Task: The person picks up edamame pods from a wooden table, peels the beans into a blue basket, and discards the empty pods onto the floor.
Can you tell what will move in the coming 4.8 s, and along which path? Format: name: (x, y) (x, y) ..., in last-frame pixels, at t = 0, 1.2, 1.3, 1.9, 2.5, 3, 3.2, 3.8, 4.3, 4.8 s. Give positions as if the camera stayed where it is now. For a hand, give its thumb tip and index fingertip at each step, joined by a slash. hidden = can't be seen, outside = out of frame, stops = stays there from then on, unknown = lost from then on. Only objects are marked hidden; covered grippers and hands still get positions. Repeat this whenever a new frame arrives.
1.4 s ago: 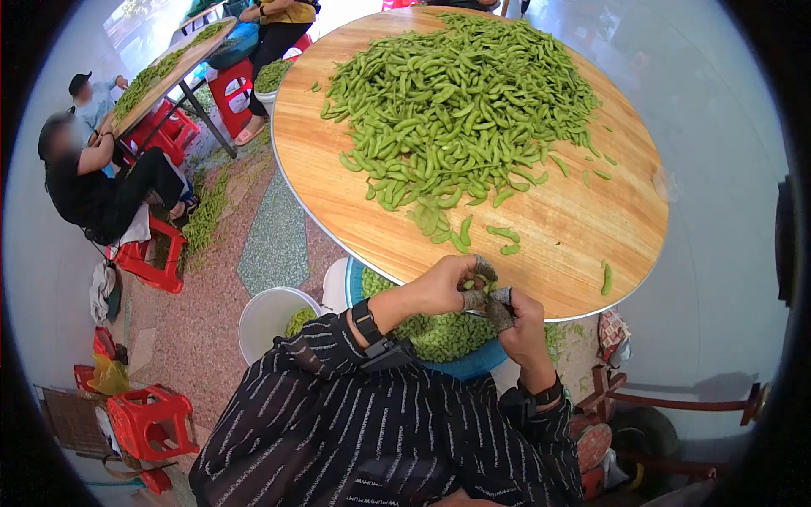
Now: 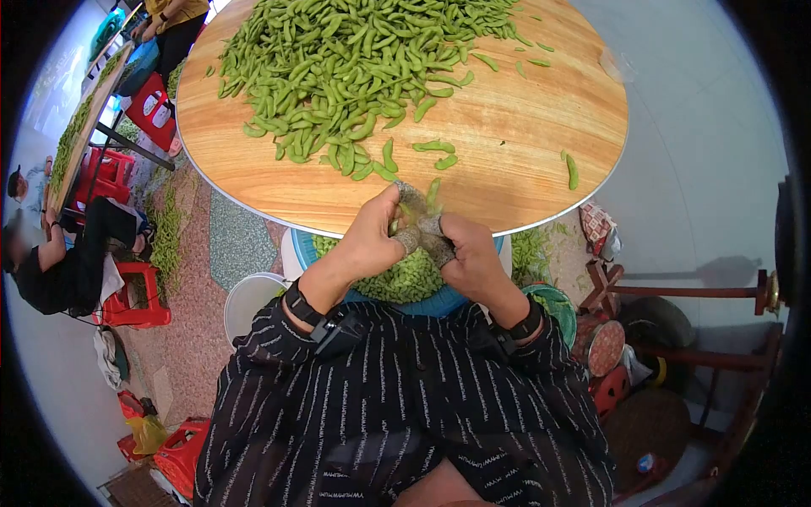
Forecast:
green edamame pod: (431, 199) (444, 188) (453, 208) hidden hidden hidden hidden hidden hidden hidden
green edamame pod: hidden hidden hidden hidden hidden (453, 204) (445, 192) (451, 221) stops
left hand: (417, 233)/(424, 207) (443, 215)/(431, 195) (437, 217)/(431, 203) (403, 211)/(405, 198) (425, 110)/(428, 96) (435, 222)/(434, 205) (428, 222)/(426, 207) (404, 256)/(427, 224) (416, 259)/(431, 230) (416, 249)/(428, 226)
right hand: (437, 248)/(431, 234) (522, 247)/(523, 231) (487, 219)/(484, 205) (551, 273)/(547, 259) (523, 252)/(519, 236) (468, 222)/(457, 204) (473, 216)/(461, 211) (464, 240)/(451, 231) (467, 247)/(457, 237) (460, 238)/(455, 229)

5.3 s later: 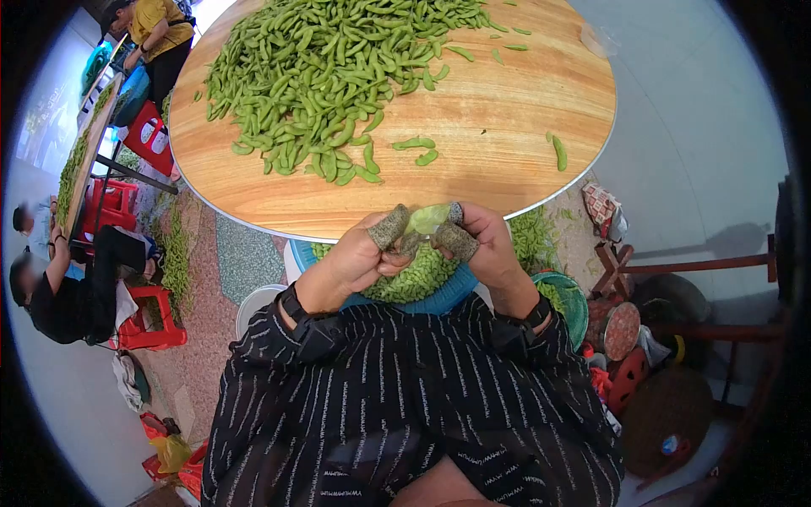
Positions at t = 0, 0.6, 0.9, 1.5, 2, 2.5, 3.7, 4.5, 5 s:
green edamame pod: (428, 219) (417, 229) (423, 246) (421, 245) (415, 241) hidden hidden hidden hidden
left hand: (400, 213)/(420, 233) (411, 240)/(411, 232) (414, 247)/(413, 238) (406, 248)/(415, 230) (406, 243)/(410, 226) (409, 247)/(403, 233) (407, 249)/(405, 228) (409, 240)/(410, 227) (408, 241)/(407, 245)
right hand: (438, 233)/(428, 223) (433, 243)/(421, 230) (437, 240)/(421, 233) (432, 255)/(420, 235) (425, 261)/(415, 239) (425, 244)/(414, 225) (435, 236)/(422, 226) (419, 245)/(412, 229) (422, 255)/(416, 243)

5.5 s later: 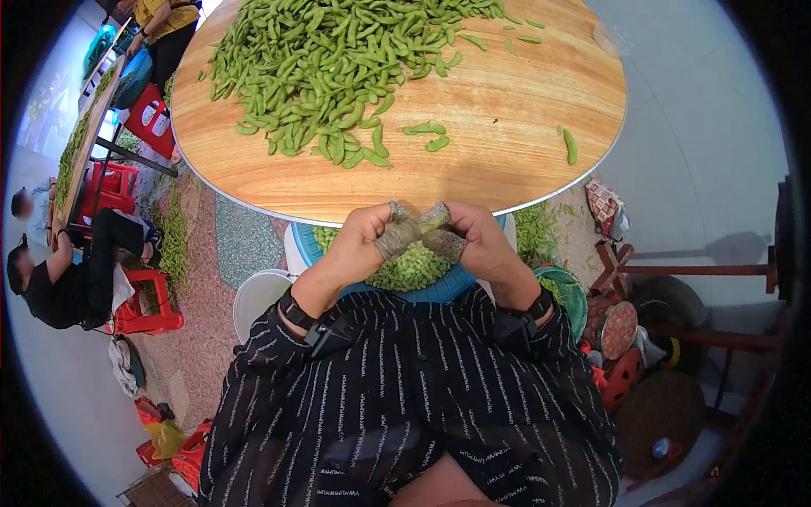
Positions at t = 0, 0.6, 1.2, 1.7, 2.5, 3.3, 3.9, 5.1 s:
green edamame pod: hidden hidden hidden hidden hidden (423, 186) (419, 201) (426, 212)
left hand: (416, 231)/(419, 230) (403, 222)/(409, 220) (412, 230)/(414, 218) (400, 241)/(403, 218) (345, 119)/(343, 111) (386, 218)/(403, 177) (397, 205)/(404, 193) (401, 196)/(401, 183)
right hand: (426, 244)/(418, 230) (538, 255)/(543, 241) (430, 240)/(420, 236) (434, 244)/(430, 231) (544, 279)/(546, 272) (440, 214)/(425, 195) (429, 215)/(420, 208) (451, 214)/(436, 203)

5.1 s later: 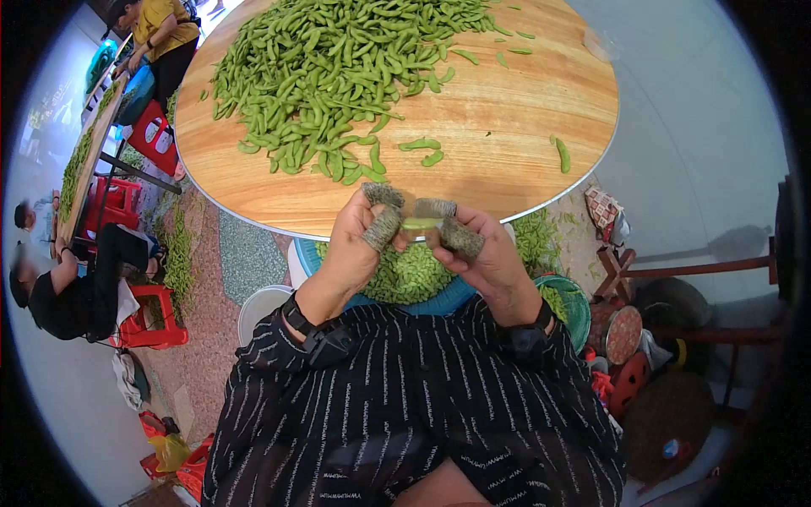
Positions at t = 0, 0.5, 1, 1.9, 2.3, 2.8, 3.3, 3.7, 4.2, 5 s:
green edamame pod: (421, 224) (407, 217) (402, 226) (397, 237) (402, 230) (407, 235) (409, 236) (420, 239) hidden hidden
left hand: (396, 210)/(397, 197) (415, 233)/(405, 215) (412, 242)/(404, 221) (415, 248)/(413, 235) (405, 247)/(406, 224) (407, 247)/(407, 237) (402, 247)/(410, 235) (390, 238)/(398, 220) (412, 247)/(414, 232) (415, 251)/(410, 228)
right hand: (445, 226)/(430, 216) (433, 222)/(422, 209) (425, 231)/(415, 213) (425, 239)/(416, 234) (421, 238)/(412, 233) (417, 245)/(412, 241) (432, 257)/(420, 241) (444, 237)/(439, 236) (442, 236)/(428, 224) (426, 244)/(422, 231)

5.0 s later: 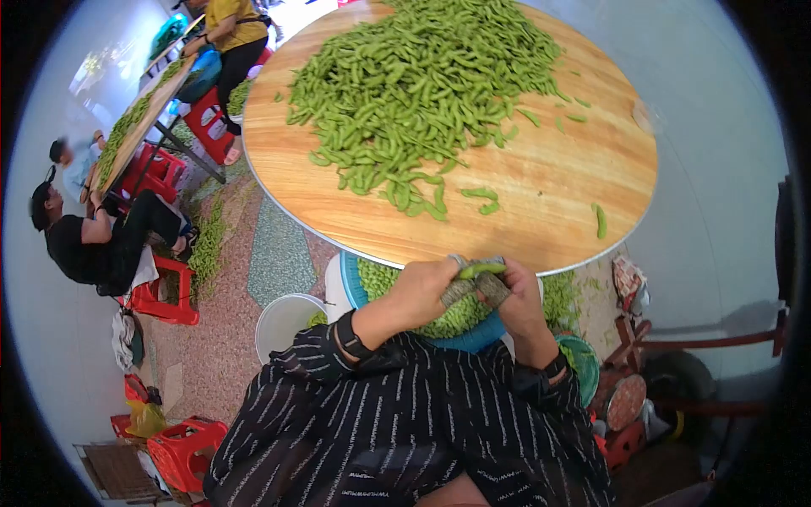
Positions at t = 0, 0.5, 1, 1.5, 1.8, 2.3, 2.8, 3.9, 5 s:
green edamame pod: (480, 269) (478, 282) (477, 283) (478, 284) (553, 305) hidden hidden hidden hidden
left hand: (464, 287)/(463, 265) (459, 281)/(465, 279) (455, 272)/(465, 279) (457, 292)/(467, 283) (452, 325)/(458, 312) (407, 173)/(406, 166) (412, 160)/(415, 157) (467, 265)/(468, 272) (464, 286)/(474, 262)
right hand: (477, 282)/(475, 270) (470, 292)/(467, 279) (481, 293)/(476, 284) (477, 295)/(472, 286) (546, 319)/(547, 310) (563, 342)/(566, 339) (535, 321)/(535, 311) (495, 266)/(493, 248) (487, 275)/(479, 265)

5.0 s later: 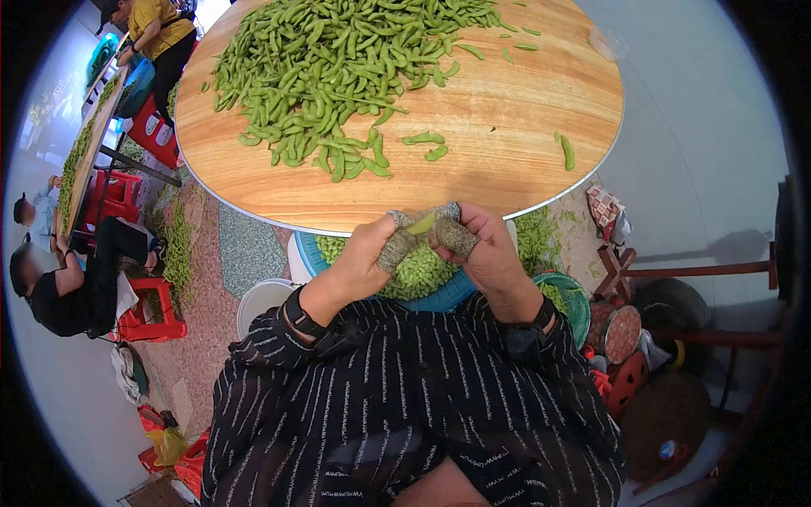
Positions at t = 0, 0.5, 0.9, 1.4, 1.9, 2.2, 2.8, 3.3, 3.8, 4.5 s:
green edamame pod: (421, 224) (423, 229) (424, 221) (400, 200) (399, 194) (402, 184) (415, 207) (410, 214) (412, 216) (402, 266)
small green edamame bean: hidden hidden hidden (434, 189) (432, 170) (425, 232) hidden hidden hidden hidden
left hand: (416, 247)/(422, 218) (401, 218)/(433, 240) (419, 233)/(411, 217) (395, 207)/(398, 213) (394, 204)/(402, 201) (394, 190)/(404, 189) (407, 223)/(409, 210) (420, 224)/(418, 211) (407, 221)/(407, 209) (394, 261)/(404, 252)
right hand: (439, 231)/(428, 221) (439, 232)/(428, 217) (441, 230)/(437, 214) (449, 195)/(446, 177) (443, 178)/(437, 166) (437, 194)/(427, 179) (429, 220)/(420, 201) (429, 225)/(417, 211) (435, 241)/(423, 225) (426, 278)/(429, 267)

